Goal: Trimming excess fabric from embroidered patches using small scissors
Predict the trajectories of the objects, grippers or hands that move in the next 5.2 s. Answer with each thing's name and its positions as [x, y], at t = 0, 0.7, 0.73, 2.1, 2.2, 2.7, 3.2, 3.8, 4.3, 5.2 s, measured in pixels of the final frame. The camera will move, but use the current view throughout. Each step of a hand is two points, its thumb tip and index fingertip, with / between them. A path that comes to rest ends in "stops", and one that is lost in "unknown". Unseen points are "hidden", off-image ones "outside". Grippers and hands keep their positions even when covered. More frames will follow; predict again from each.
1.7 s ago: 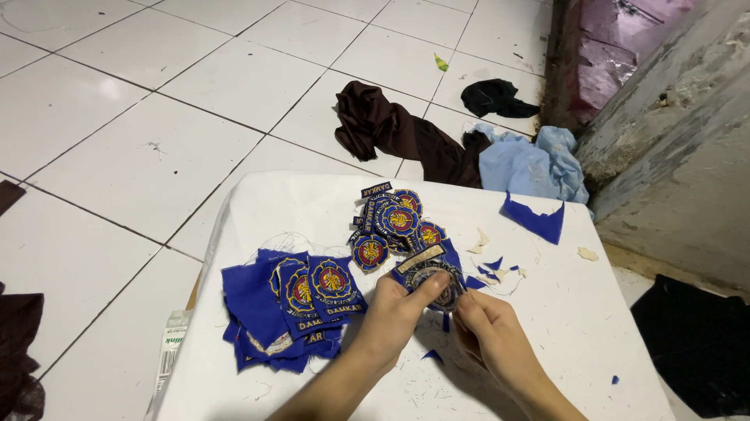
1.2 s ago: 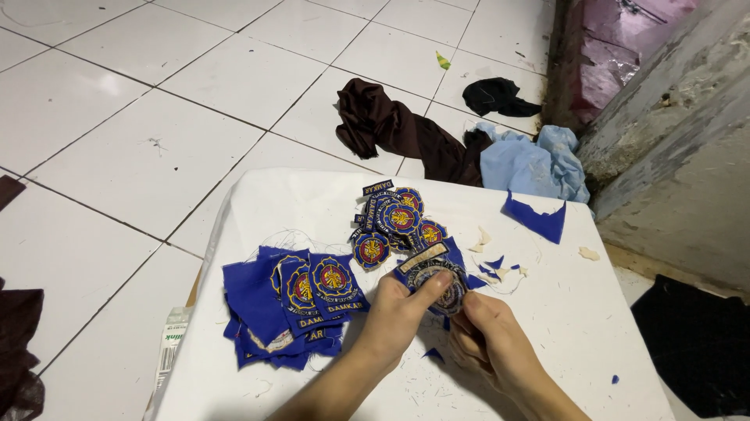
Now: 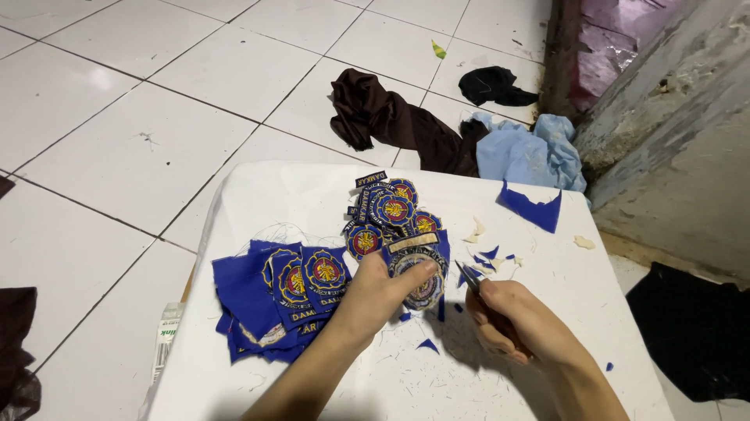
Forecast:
blue embroidered DAMKAR patch: [417, 270] [423, 281] [423, 281] [419, 270] [420, 273] [425, 278] [429, 285] [427, 288] [430, 293] [419, 288]
small yellow-handled thread snips: [478, 289] [470, 300] [470, 300] [464, 286] [465, 288] [462, 286] [461, 289] [459, 292] [462, 295] [485, 303]
left hand: [433, 262]/[439, 249] [440, 276]/[444, 271] [440, 277]/[443, 272] [436, 265]/[440, 253] [437, 267]/[441, 251] [443, 274]/[448, 265] [443, 277]/[442, 271] [441, 275]/[439, 273] [442, 280]/[436, 282] [434, 279]/[441, 275]
right hand: [477, 281]/[483, 330] [470, 293]/[487, 338] [470, 293]/[487, 337] [459, 289]/[480, 312] [460, 291]/[479, 315] [461, 291]/[481, 319] [460, 292]/[481, 320] [461, 292]/[483, 322] [460, 294]/[484, 324] [484, 296]/[508, 344]

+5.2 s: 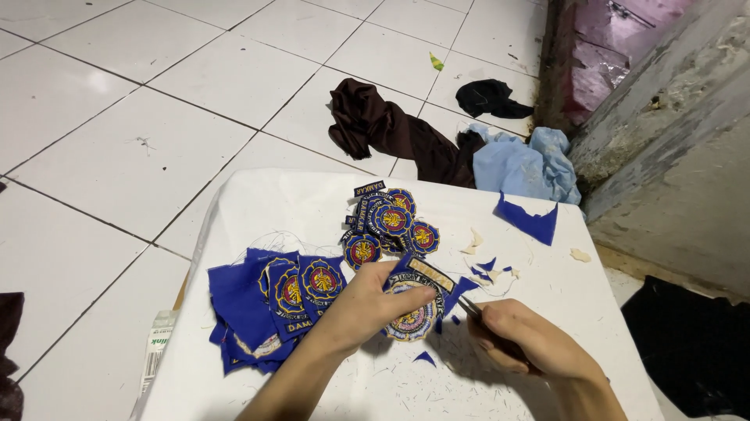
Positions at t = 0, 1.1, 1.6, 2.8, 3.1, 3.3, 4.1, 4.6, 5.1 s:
blue embroidered DAMKAR patch: [416, 301] [420, 307] [419, 307] [427, 304] [429, 303] [430, 304] [421, 293] [431, 307] [428, 307]
small yellow-handled thread snips: [482, 317] [466, 315] [465, 316] [487, 291] [492, 290] [496, 288] [481, 301] [466, 315] [460, 311]
left hand: [432, 292]/[438, 288] [437, 301]/[445, 297] [438, 299]/[447, 294] [441, 295]/[447, 280] [443, 297]/[449, 282] [444, 297]/[452, 281] [430, 283]/[437, 266] [443, 300]/[451, 283] [443, 295]/[443, 288]
right hand: [481, 310]/[505, 359] [468, 314]/[499, 348] [469, 316]/[497, 348] [460, 305]/[478, 321] [464, 305]/[473, 318] [468, 303]/[479, 316] [480, 309]/[481, 321] [467, 323]/[476, 347] [460, 314]/[485, 343]

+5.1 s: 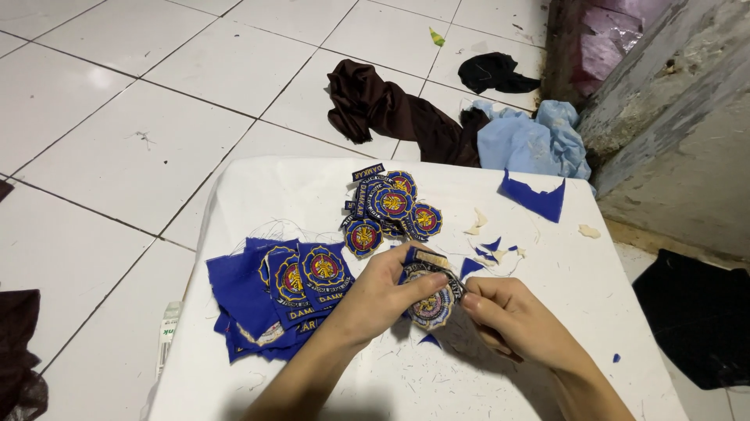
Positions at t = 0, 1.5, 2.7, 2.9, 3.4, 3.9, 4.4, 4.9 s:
small yellow-handled thread snips: [463, 292] [483, 283] [485, 301] [489, 302] [481, 301] [485, 263] [479, 291] [471, 288]
left hand: [444, 277]/[444, 270] [438, 276]/[436, 265] [439, 277]/[441, 263] [440, 278]/[445, 265] [438, 281]/[440, 268] [438, 274]/[427, 265] [445, 285]/[447, 277] [432, 295]/[442, 287]
right hand: [463, 296]/[489, 323] [471, 292]/[468, 292] [476, 291]/[490, 330] [482, 286]/[493, 328] [470, 296]/[502, 334] [486, 260]/[468, 279] [462, 294]/[460, 277] [456, 298]/[463, 295]

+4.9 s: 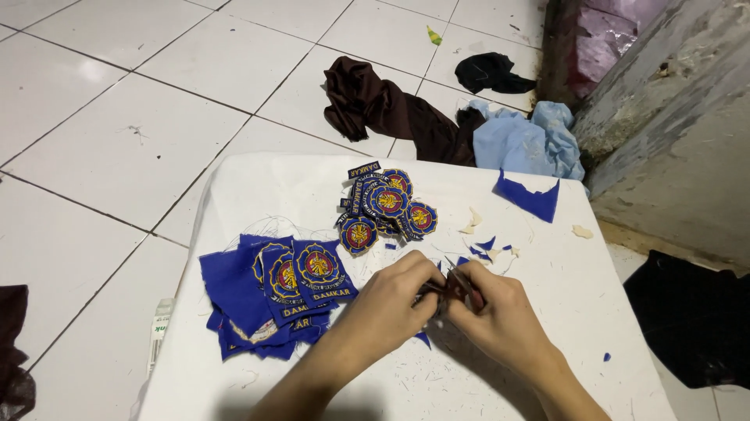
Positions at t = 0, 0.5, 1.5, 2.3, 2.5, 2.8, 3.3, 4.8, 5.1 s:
blue embroidered DAMKAR patch: [437, 295] [446, 292] [428, 288] [427, 301] [425, 303] [422, 300] [422, 288] [398, 240] [407, 245]
small yellow-handled thread snips: [468, 289] [470, 273] [474, 267] [462, 282] stops
left hand: [429, 296]/[440, 288] [437, 298]/[437, 292] [431, 256]/[434, 254] [438, 267]/[446, 262] [437, 268]/[446, 263] [436, 265]/[443, 259] [408, 270]/[408, 268] [415, 246]/[418, 256] [422, 252]/[422, 260]
right hand: [453, 299]/[460, 296] [459, 297]/[470, 300] [461, 276]/[462, 275] [452, 286]/[464, 302] [453, 288]/[465, 304] [454, 287]/[469, 307] [433, 288]/[442, 299] [448, 287]/[458, 300] [448, 285]/[465, 311]

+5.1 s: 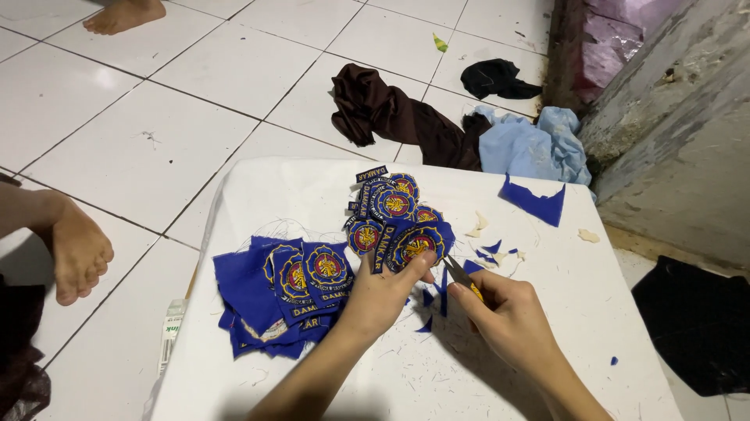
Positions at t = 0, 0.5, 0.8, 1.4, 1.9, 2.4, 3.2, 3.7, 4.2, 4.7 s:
blue embroidered DAMKAR patch: [414, 247] [415, 248] [417, 249] [423, 252] [425, 253] stops
left hand: [429, 254]/[428, 263] [432, 256]/[433, 260] [435, 255]/[437, 267] [441, 262]/[440, 248] [442, 263]/[445, 259] [442, 262]/[442, 267] [441, 260]/[447, 254] [442, 263]/[447, 250] [439, 259]/[439, 261] [439, 262]/[445, 255]

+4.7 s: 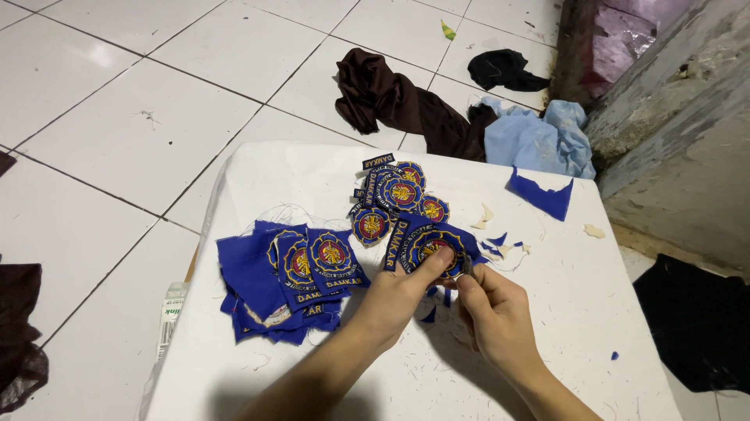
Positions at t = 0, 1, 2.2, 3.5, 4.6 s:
left hand: [447, 252]/[452, 246] [449, 253]/[454, 249] [447, 252]/[444, 238] [449, 254]/[446, 255] [446, 270]/[441, 272]
right hand: [465, 276]/[475, 310] [465, 280]/[480, 311] [460, 274]/[468, 307] [463, 282]/[484, 312] [463, 290]/[495, 317]

